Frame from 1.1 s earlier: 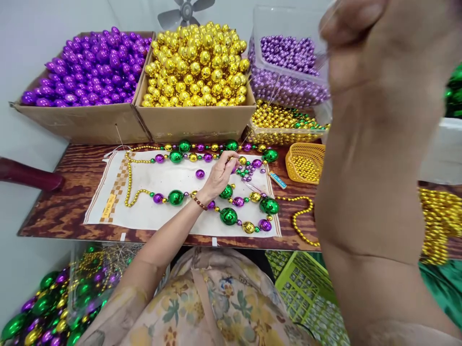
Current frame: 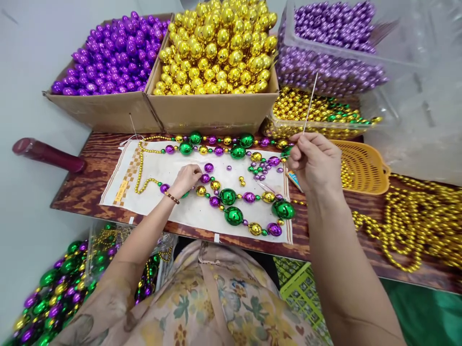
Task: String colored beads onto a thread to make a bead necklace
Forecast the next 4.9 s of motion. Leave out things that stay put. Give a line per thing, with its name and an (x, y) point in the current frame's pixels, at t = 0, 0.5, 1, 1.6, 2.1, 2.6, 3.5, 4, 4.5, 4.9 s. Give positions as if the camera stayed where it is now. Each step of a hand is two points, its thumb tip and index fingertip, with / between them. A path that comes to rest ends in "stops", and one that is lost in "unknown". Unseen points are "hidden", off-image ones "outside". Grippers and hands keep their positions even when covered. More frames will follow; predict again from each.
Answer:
long beading needle: (310, 103) (324, 121) (286, 173) (295, 174) (307, 154) (291, 171) hidden hidden hidden hidden
large green bead: hidden hidden hidden hidden hidden hidden hidden hidden outside (302, 116)
left hand: (198, 174)/(202, 177) (205, 176)/(208, 179) (207, 173)/(208, 175) (211, 182)/(213, 186) (205, 180)/(207, 184) (213, 161)/(217, 163) outside outside outside (298, 107)/(311, 108)
right hand: (295, 137)/(295, 140) (315, 150)/(313, 155) (289, 193)/(283, 192) (298, 198)/(294, 195) (295, 185)/(289, 181) (278, 191)/(274, 189) (251, 201)/(247, 200) (240, 202)/(234, 202) (253, 201)/(248, 201) (274, 202)/(260, 199)

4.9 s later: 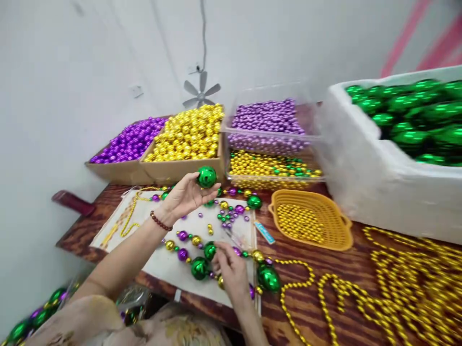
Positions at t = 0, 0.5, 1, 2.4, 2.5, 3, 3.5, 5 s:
long beading needle: hidden (177, 229) (176, 220) (178, 229) (179, 230) (192, 224) (182, 216) (191, 227)
large green bead: (206, 177) (161, 193) (162, 194) (182, 246) (183, 246) (192, 236) (187, 230) (194, 237)
small lilac bead: (201, 214) (201, 214) (201, 214) hidden hidden hidden (173, 199) (192, 224)
left hand: (202, 172)/(211, 173) (155, 189)/(161, 190) (157, 191)/(163, 188) (204, 224)/(207, 227) (205, 228)/(208, 230) (198, 213)/(202, 215) (168, 198)/(171, 197) (207, 226)/(211, 228)
right hand: (217, 248)/(210, 245) (180, 244)/(177, 243) (180, 244)/(177, 242) (186, 253)/(182, 261) (186, 253)/(183, 261) (191, 245)/(190, 253) (187, 242)/(189, 250) (195, 248)/(195, 258)

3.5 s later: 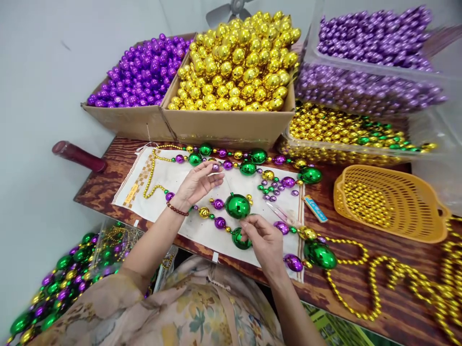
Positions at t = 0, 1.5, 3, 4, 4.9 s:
long beading needle: (229, 188) (242, 203) (233, 171) (213, 179) (211, 182)
large green bead: (238, 207) (245, 214) (239, 196) (221, 198) (215, 194)
small lilac bead: (216, 167) (239, 197) (235, 179) (215, 183) (211, 180)
medium gold bead: hidden hidden (213, 143) (203, 157) (202, 166)
left hand: (214, 166)/(216, 165) (245, 196)/(249, 198) (213, 140)/(214, 135) (203, 155)/(205, 147) (200, 163)/(204, 158)
right hand: (241, 221)/(242, 229) (249, 227)/(249, 237) (242, 209)/(241, 216) (226, 209)/(225, 216) (218, 204)/(220, 209)

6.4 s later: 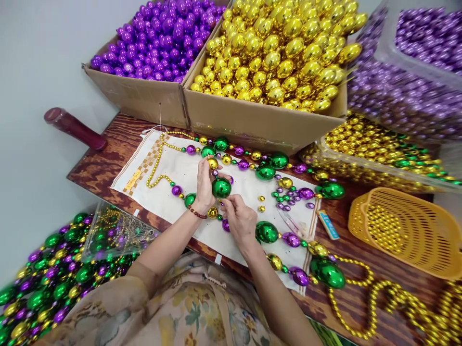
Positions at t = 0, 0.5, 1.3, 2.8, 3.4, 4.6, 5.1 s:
long beading needle: (217, 175) (228, 161) (247, 159) (295, 154) (304, 158) (267, 168) (287, 164)
large green bead: (222, 188) (221, 195) (219, 200) (209, 197) (214, 201) stops
small lilac bead: (216, 174) (223, 180) (226, 187) hidden hidden hidden hidden
medium gold bead: (213, 164) (226, 170) (234, 180) hidden hidden hidden hidden
left hand: (208, 159)/(213, 158) (226, 162)/(230, 163) (238, 172)/(243, 173) (205, 175)/(208, 174) (213, 179)/(213, 178) (227, 176)/(227, 174) (229, 180)/(228, 174)
right hand: (223, 199)/(223, 203) (232, 162)/(231, 165) (236, 163)/(240, 165) (276, 178)/(272, 181) (280, 176)/(277, 181) (254, 192)/(250, 189) (276, 190)/(270, 187)

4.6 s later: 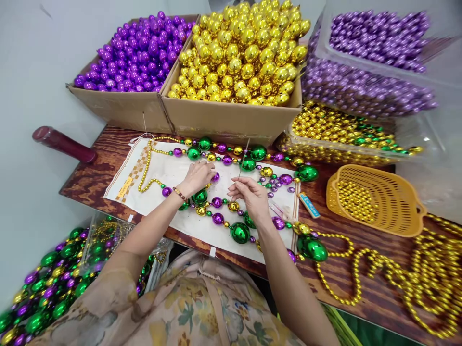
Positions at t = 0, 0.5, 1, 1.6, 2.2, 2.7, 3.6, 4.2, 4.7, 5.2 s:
long beading needle: (244, 159) (260, 153) (241, 182) (234, 170) (226, 178) (225, 178) (231, 174) (230, 170) (224, 175) (219, 175)
small green bead: hidden hidden hidden (219, 153) (207, 154) (208, 154) (237, 188) (237, 188) (232, 189) (227, 190)
medium purple bead: (215, 177) (215, 177) (215, 177) (215, 177) (215, 177) (215, 177) (230, 176) (210, 155) (204, 152) (204, 148)
left hand: (214, 172)/(214, 170) (216, 176)/(216, 171) (259, 185)/(264, 186) (220, 152)/(221, 148) (205, 150)/(209, 149) (207, 152)/(210, 148) (229, 179)/(233, 176) (209, 153)/(209, 148) (200, 146)/(202, 146) (201, 143)/(203, 142)
right hand: (235, 181)/(233, 180) (253, 177)/(250, 176) (246, 204)/(239, 202) (243, 194)/(239, 194) (236, 195)/(232, 195) (236, 195)/(232, 195) (240, 194)/(237, 196) (240, 193)/(237, 195) (235, 195)/(232, 197) (231, 196)/(228, 199)

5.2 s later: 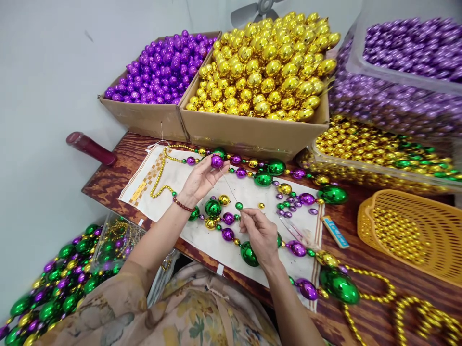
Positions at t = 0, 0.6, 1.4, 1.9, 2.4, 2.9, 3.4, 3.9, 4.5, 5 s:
long beading needle: (231, 189) (232, 191) (240, 192) (246, 190) (231, 186) (228, 185) (221, 156) (247, 148) (281, 138) (293, 134)
small green bead: (239, 206) (237, 204) (244, 210) (248, 205) (241, 205) (239, 202) (228, 185) hidden hidden hidden
medium purple bead: (217, 161) (223, 167) (242, 199) (247, 194) (236, 193) (233, 192) (226, 175) (237, 173) (237, 175) hidden
small gold bead: (261, 206) (261, 206) (261, 206) (242, 187) (217, 164) (218, 167) (224, 164) hidden hidden hidden
left hand: (214, 156)/(217, 155) (220, 161)/(222, 159) (262, 201)/(265, 203) (264, 195)/(262, 193) (217, 161)/(219, 161) (218, 166)/(217, 162) (223, 155)/(229, 158) (239, 157)/(235, 166) (238, 168)/(234, 177) (247, 179)/(245, 186)
right hand: (243, 213)/(239, 215) (240, 211)/(237, 212) (245, 216)/(240, 216) (250, 213)/(246, 213) (245, 212)/(242, 211) (242, 209)/(239, 210) (227, 188)/(232, 175) (238, 148)/(237, 152) (258, 147)/(252, 154) (272, 150)/(268, 158)

